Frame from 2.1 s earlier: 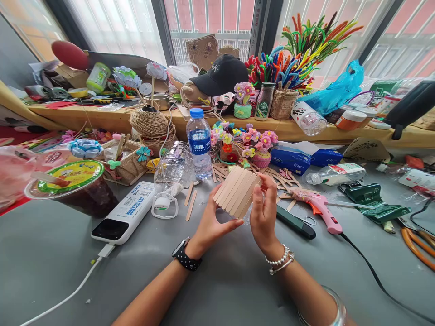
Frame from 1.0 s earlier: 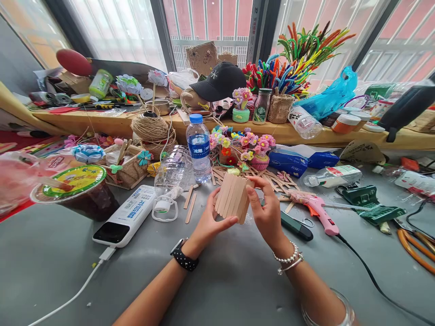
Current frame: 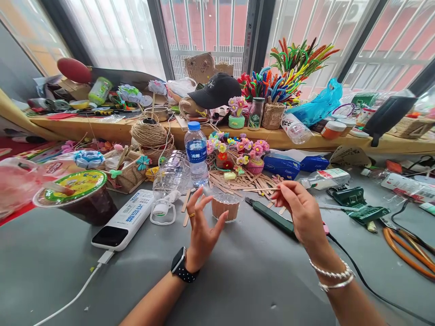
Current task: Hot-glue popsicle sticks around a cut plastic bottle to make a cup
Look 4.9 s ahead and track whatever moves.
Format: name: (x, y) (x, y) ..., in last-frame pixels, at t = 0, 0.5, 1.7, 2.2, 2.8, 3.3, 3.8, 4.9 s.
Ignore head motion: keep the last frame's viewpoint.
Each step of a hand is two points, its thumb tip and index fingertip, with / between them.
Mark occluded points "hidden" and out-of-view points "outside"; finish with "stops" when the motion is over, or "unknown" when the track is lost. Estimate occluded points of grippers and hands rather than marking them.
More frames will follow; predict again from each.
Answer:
wooden popsicle stick: (278, 199) (252, 232) (241, 230) (248, 230) (244, 234) (244, 234) (246, 237) (247, 233)
pink hot glue gun: (324, 227) (324, 227) (305, 203) (310, 202) (303, 215) (293, 207) (294, 214) (288, 223)
dark green utility knife: (274, 218) (274, 218) (274, 218) (274, 218) (274, 218) (270, 202) (271, 202) (269, 199)
left hand: (226, 213)/(213, 197) (255, 243)/(259, 237) (243, 225)/(248, 237) (243, 229)/(246, 230) (244, 230)/(246, 235) (242, 238)/(243, 224) (244, 239)/(243, 239) (241, 240)/(240, 234)
right hand: (283, 189)/(277, 188) (277, 236)/(272, 235) (303, 210)/(309, 215) (305, 210)/(313, 208) (297, 221)/(298, 223) (286, 218)/(291, 216) (289, 221)/(293, 224) (285, 234)/(298, 236)

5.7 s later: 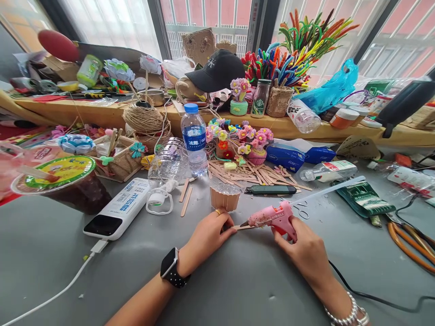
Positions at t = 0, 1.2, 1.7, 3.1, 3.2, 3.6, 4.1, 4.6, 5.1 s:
right hand: (277, 228)/(283, 224) (279, 228)/(281, 227) (281, 229)/(282, 229) (283, 229)/(283, 226) (283, 229)/(283, 226) (284, 229)/(284, 229) (287, 229)/(285, 228) (289, 229)/(287, 230) (293, 229)/(289, 228)

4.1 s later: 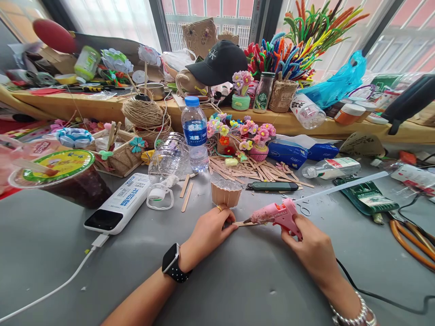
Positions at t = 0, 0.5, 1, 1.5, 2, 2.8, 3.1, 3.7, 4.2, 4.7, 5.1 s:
pink hot glue gun: (281, 215) (282, 215) (283, 215) (285, 215) (288, 214) (293, 214) (288, 214) (286, 214) (287, 215) stops
right hand: (289, 225)/(287, 225) (291, 226)/(289, 226) (295, 226)/(291, 225) (296, 227)/(294, 229) (301, 227)/(297, 229) (305, 227)/(301, 229) (298, 226)/(298, 229) (289, 225)/(294, 228) (296, 226)/(296, 229) (299, 227)/(298, 228) (302, 228)/(299, 228)

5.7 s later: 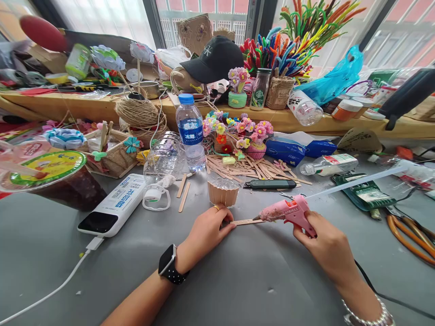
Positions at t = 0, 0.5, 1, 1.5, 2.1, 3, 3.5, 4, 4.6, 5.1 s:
pink hot glue gun: (292, 212) (292, 212) (294, 212) (296, 211) (298, 211) (300, 212) (307, 209) (296, 210) (285, 212) (284, 212)
right hand: (303, 224)/(301, 226) (305, 225)/(301, 224) (308, 225)/(304, 226) (309, 226)/(306, 227) (312, 225)/(307, 222) (317, 226)/(310, 222) (320, 222)/(317, 215) (298, 221)/(304, 217) (292, 223)/(292, 215) (292, 223)/(291, 213)

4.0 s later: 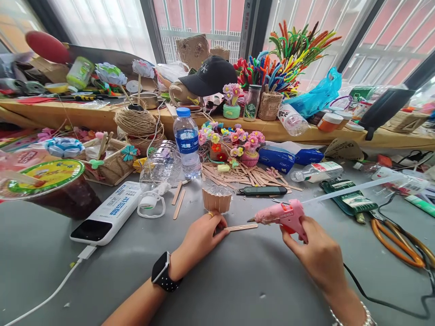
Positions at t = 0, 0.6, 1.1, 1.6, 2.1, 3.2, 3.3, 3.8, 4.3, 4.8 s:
pink hot glue gun: (285, 216) (276, 217) (274, 217) (275, 217) (278, 217) (287, 216) (288, 216) stops
right hand: (288, 226)/(293, 222) (282, 227)/(282, 221) (282, 228)/(281, 218) (282, 227)/(282, 220) (284, 225)/(286, 218) (293, 225)/(296, 220) (295, 226)/(298, 220) (303, 227)/(302, 222) stops

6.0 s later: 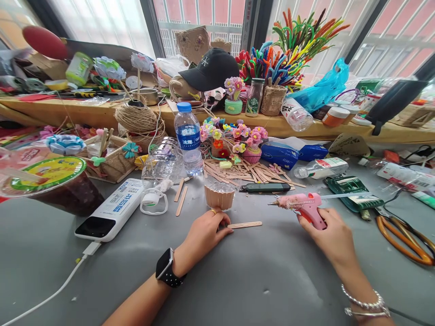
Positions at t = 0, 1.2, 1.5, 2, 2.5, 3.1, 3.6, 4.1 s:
wooden popsicle stick: (245, 225) (247, 224) (252, 224) (253, 221) (252, 222) (247, 219) (246, 220) (246, 215)
left hand: (230, 229)/(227, 226) (229, 226)/(227, 229) (229, 226)/(232, 226) (227, 224)/(232, 221) (224, 228)/(234, 223) (226, 230)/(234, 226) stops
right hand: (299, 215)/(312, 224) (298, 216)/(307, 221) (298, 215)/(307, 221) (299, 216)/(308, 222) (300, 214)/(314, 210) (242, 229)/(233, 225) (245, 227)/(237, 225) (246, 232)/(239, 228)

